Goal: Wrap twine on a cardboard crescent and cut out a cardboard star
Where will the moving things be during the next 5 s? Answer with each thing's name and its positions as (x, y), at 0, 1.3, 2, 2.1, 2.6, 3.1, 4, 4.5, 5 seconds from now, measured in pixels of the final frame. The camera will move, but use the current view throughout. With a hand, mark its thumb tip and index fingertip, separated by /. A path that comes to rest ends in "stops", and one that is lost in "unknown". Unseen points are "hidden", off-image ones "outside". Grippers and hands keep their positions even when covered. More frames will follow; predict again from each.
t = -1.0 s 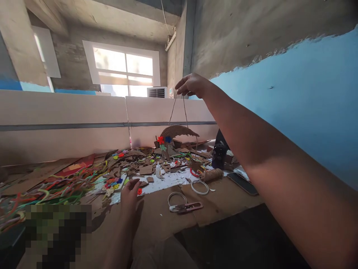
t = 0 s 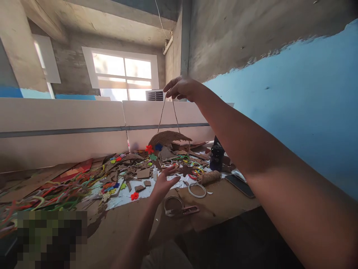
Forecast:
cardboard crescent hanging with twine and flowers: hidden (157, 150) (155, 156) (156, 154) (145, 146) (125, 155) (104, 151) (119, 146) (120, 159)
left hand: (181, 176)/(177, 168) (159, 141)/(155, 138) (168, 142)/(167, 141) (169, 146)/(168, 143) (151, 146)/(150, 144) (130, 152)/(132, 149) (105, 150)/(104, 151) (121, 144)/(119, 144) (131, 165)/(127, 158)

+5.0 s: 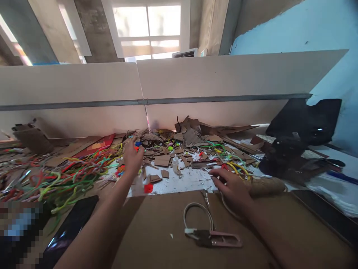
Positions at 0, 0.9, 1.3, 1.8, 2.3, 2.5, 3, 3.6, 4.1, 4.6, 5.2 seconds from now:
left hand: (145, 150)/(140, 140) (155, 174)/(156, 170) (154, 172)/(155, 168) (155, 173)/(156, 169) (157, 181)/(159, 173) (159, 182)/(162, 175) (154, 176)/(157, 169) (155, 175)/(156, 173) (158, 176)/(159, 176) (161, 170)/(163, 169) (183, 179)/(184, 180)
right hand: (214, 177)/(209, 175) (239, 181)/(234, 174) (226, 186)/(221, 183) (237, 183)/(232, 177) (260, 180)/(262, 176) (264, 182)/(266, 177) (257, 179)/(255, 176) (249, 181)/(245, 176) (222, 185)/(217, 181) (206, 170)/(202, 168) (187, 181)/(184, 178)

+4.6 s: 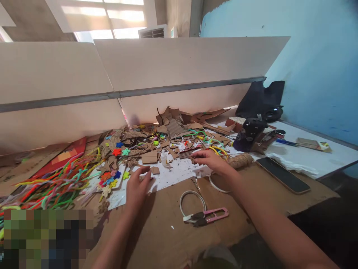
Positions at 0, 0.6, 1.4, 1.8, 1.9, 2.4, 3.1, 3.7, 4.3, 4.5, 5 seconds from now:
left hand: (151, 170)/(152, 168) (173, 174)/(174, 175) (166, 169)/(167, 173) (147, 163)/(148, 161) (143, 163)/(143, 159) stops
right hand: (194, 161)/(189, 159) (177, 175)/(174, 173) (198, 149)/(198, 152) (201, 148)/(201, 146) (201, 148)/(201, 143) (197, 163)/(190, 159) (199, 165)/(196, 165) (187, 164)/(182, 164) (199, 153)/(196, 152) (196, 157)/(194, 156) (201, 157)/(198, 156)

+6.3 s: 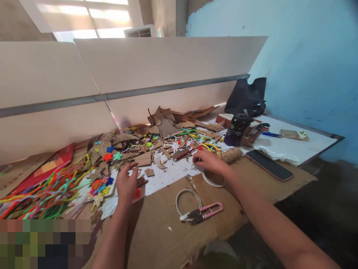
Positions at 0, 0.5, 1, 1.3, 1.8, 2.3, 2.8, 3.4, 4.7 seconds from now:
right hand: (197, 163)/(194, 164) (194, 165)/(190, 166) (190, 168)/(186, 170) (202, 153)/(197, 153) (201, 160)/(197, 162) (202, 163)/(198, 163) (196, 161)/(196, 157) (195, 161)/(195, 157) (187, 165)/(184, 165)

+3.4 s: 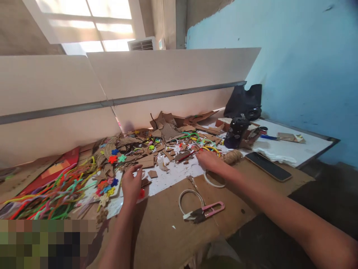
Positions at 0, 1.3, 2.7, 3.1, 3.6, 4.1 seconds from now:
right hand: (196, 163)/(197, 159) (189, 167)/(186, 167) (187, 169)/(184, 171) (189, 168)/(185, 169) (189, 174)/(185, 174) (188, 169)/(186, 169)

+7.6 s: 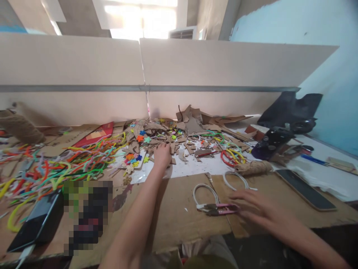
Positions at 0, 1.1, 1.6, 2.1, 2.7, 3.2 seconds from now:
pink thread snips: (219, 209) (259, 194) (265, 196) (268, 196) (245, 196) (234, 190)
white coiled loop: (205, 196) (205, 196) (205, 196) (220, 180) (209, 167) (209, 160)
corrugated cardboard piece: (167, 149) (178, 155) (197, 170) hidden hidden (206, 197)
left hand: (167, 151)/(171, 148) (177, 155)/(174, 153) (187, 175)/(192, 170) (231, 193)/(229, 190) (216, 177)/(215, 181) (216, 166)/(215, 170)
right hand: (241, 208)/(231, 198) (263, 197)/(256, 192) (265, 196)/(260, 192) (267, 196)/(259, 190) (277, 191)/(267, 190) (241, 191)/(236, 193)

